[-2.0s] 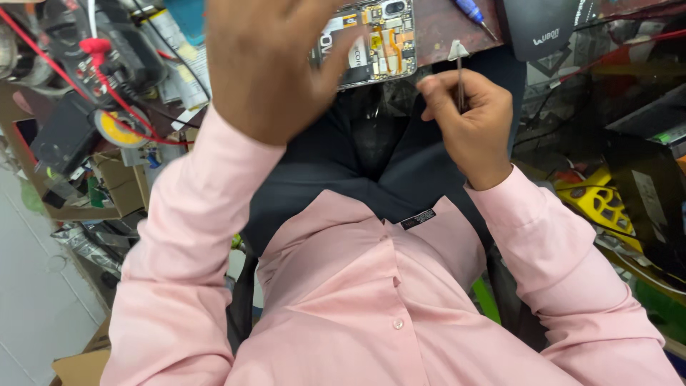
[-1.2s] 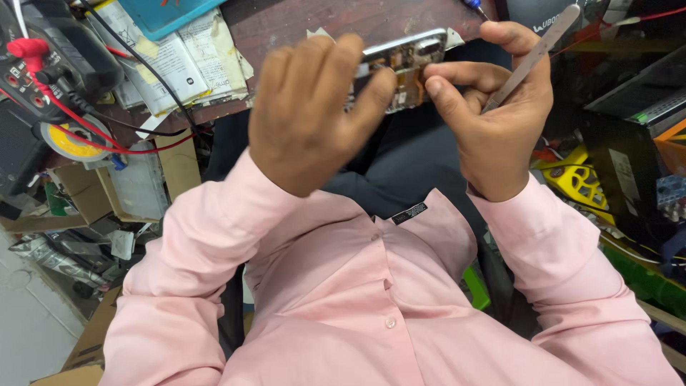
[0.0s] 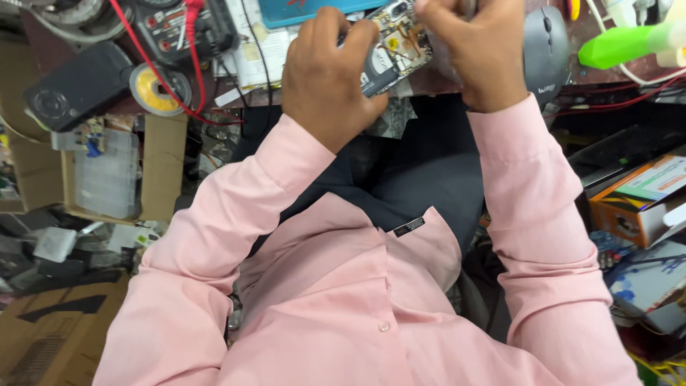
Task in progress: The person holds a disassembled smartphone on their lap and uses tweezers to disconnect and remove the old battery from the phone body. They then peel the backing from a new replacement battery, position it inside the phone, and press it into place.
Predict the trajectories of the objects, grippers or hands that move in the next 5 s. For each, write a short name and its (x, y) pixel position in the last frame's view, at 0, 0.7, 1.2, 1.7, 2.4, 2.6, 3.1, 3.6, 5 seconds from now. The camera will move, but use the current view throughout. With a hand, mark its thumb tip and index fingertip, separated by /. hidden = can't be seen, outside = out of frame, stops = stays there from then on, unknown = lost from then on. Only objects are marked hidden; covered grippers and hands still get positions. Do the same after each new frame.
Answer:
disassembled smartphone: (381, 54) (368, 54) (370, 57) (381, 82) (434, 169) (436, 169) (437, 168) (442, 169) (437, 173)
black POWER phone battery: (375, 71) (364, 69) (365, 73) (364, 102) (420, 184) stops
metal tweezers: (469, 9) (491, 10) (509, 11) hidden hidden hidden hidden hidden hidden
left hand: (377, 86)/(373, 35) (383, 90)/(370, 34) (382, 93)/(369, 36) (382, 118)/(367, 48) (414, 186)/(412, 119) (410, 171)/(417, 121) (413, 164)/(415, 124) (407, 170)/(422, 132) (394, 171)/(420, 150)

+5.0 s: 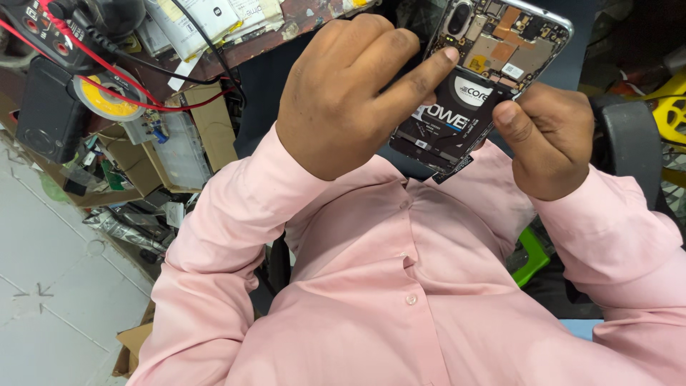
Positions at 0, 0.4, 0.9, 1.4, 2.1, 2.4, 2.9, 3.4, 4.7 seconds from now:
disassembled smartphone: (479, 86) (483, 83) (487, 79) (474, 72) (468, 105) (462, 109) (515, 79) (563, 101) (511, 86)
black POWER phone battery: (456, 112) (458, 111) (462, 108) (447, 92) (464, 110) (459, 115) (499, 91) (514, 126) hidden
left hand: (417, 93)/(448, 51) (420, 98)/(434, 73) (439, 84)/(439, 58) (416, 79)/(441, 43) (433, 93)/(434, 80) (434, 92)/(431, 78) (428, 126)/(459, 115) (436, 91)/(447, 65) (475, 126)/(496, 70)
right hand: (503, 107)/(500, 135) (508, 108)/(510, 137) (496, 111)/(496, 117) (480, 110)/(484, 124) (497, 83)/(456, 91) (491, 89)/(446, 93) (563, 75)/(520, 88) (590, 132)/(554, 120) (511, 105)/(547, 82)

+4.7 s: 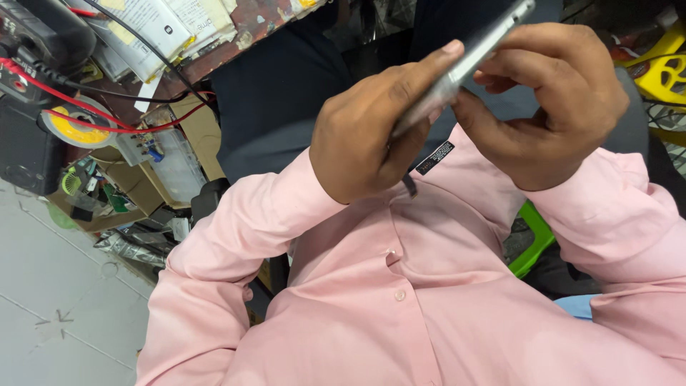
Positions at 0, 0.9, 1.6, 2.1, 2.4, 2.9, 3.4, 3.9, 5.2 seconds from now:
disassembled smartphone: (461, 70) (404, 57) (426, 69) (447, 91) (433, 84) (312, 69) (280, 82) (270, 85) (243, 118)
black POWER phone battery: hidden (408, 79) (425, 94) (440, 123) (427, 116) (327, 102) (294, 104) (285, 108) (258, 124)
metal tweezers: hidden hidden hidden hidden hidden hidden hidden (405, 194) (393, 203)
left hand: (432, 113)/(437, 57) (428, 127)/(404, 25) (433, 165)/(388, 18) (433, 174)/(405, 51) (426, 174)/(394, 38) (361, 163)/(300, 42) (334, 177)/(268, 37) (332, 169)/(242, 44) (183, 117)/(306, 93)
right hand: (469, 88)/(496, 62) (433, 250)/(434, 279) (506, 117)/(547, 76) (475, 121)/(498, 111) (495, 101)/(583, 18) unknown

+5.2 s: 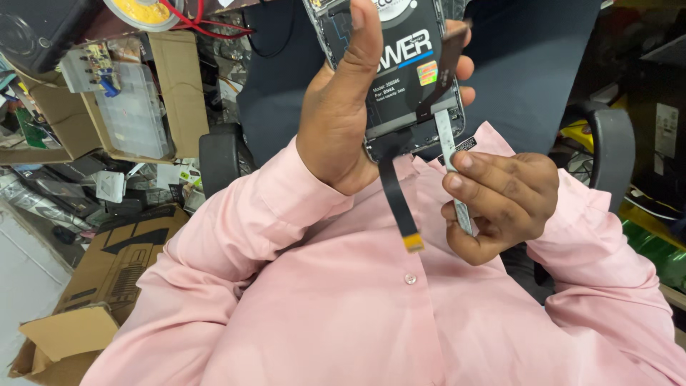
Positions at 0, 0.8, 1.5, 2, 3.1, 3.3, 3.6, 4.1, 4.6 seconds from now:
disassembled smartphone: (388, 43) (394, 46) (398, 53) (400, 52) (346, 22) (333, 12) (354, 40) (374, 47) (379, 44)
black POWER phone battery: (401, 54) (407, 61) (405, 63) (405, 63) (360, 30) (354, 24) (390, 58) (400, 74) (399, 74)
metal tweezers: (453, 174) (457, 175) (453, 167) (454, 168) (444, 117) (451, 128) (441, 109) (441, 115) hidden
left hand: (349, 18)/(443, 40) (358, 23)/(444, 63) (343, 19)/(440, 63) (335, 19)/(439, 67) (292, 8)/(399, 24) (286, 3)/(399, 12) (356, 100)/(433, 36) (350, 101)/(449, 66) (290, 65)/(436, 72)
right hand: (437, 196)/(456, 211) (442, 188)/(467, 208) (441, 187)/(461, 203) (441, 185)/(462, 199) (455, 160)/(447, 166) (476, 133)/(459, 112) (451, 130)/(430, 127) (449, 126)/(437, 145) (442, 119)/(446, 140)

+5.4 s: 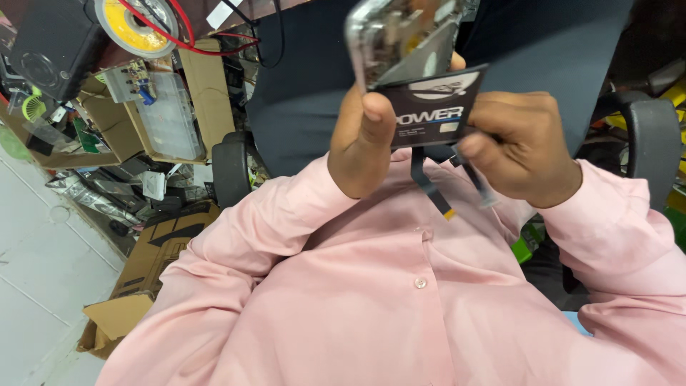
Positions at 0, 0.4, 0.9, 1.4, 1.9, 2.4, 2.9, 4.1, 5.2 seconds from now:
disassembled smartphone: (399, 59) (381, 60) (339, 60) (349, 62) (352, 63) (372, 56) (378, 54) (371, 48) (388, 38)
black POWER phone battery: (429, 109) (429, 134) (463, 189) (515, 150) (515, 130) (529, 38) (531, 32) (486, 38) hidden
metal tweezers: hidden hidden (660, 150) (607, 213) (604, 212) (592, 79) (594, 74) (557, 78) hidden
left hand: (371, 110)/(445, 68) (357, 134)/(390, 25) (254, 80)/(396, 54) (263, 79)/(395, 52) (264, 78)/(399, 56) (264, 33)/(406, 44) (275, 38)/(411, 41) (272, 41)/(403, 35) (290, 38)/(429, 33)
right hand: (449, 141)/(443, 124) (433, 158)/(454, 140) (510, 167)/(513, 191) (575, 144)/(593, 134) (571, 139)/(593, 123) (544, 61)/(542, 66) (562, 40)/(536, 70) (507, 62)/(497, 49) outside

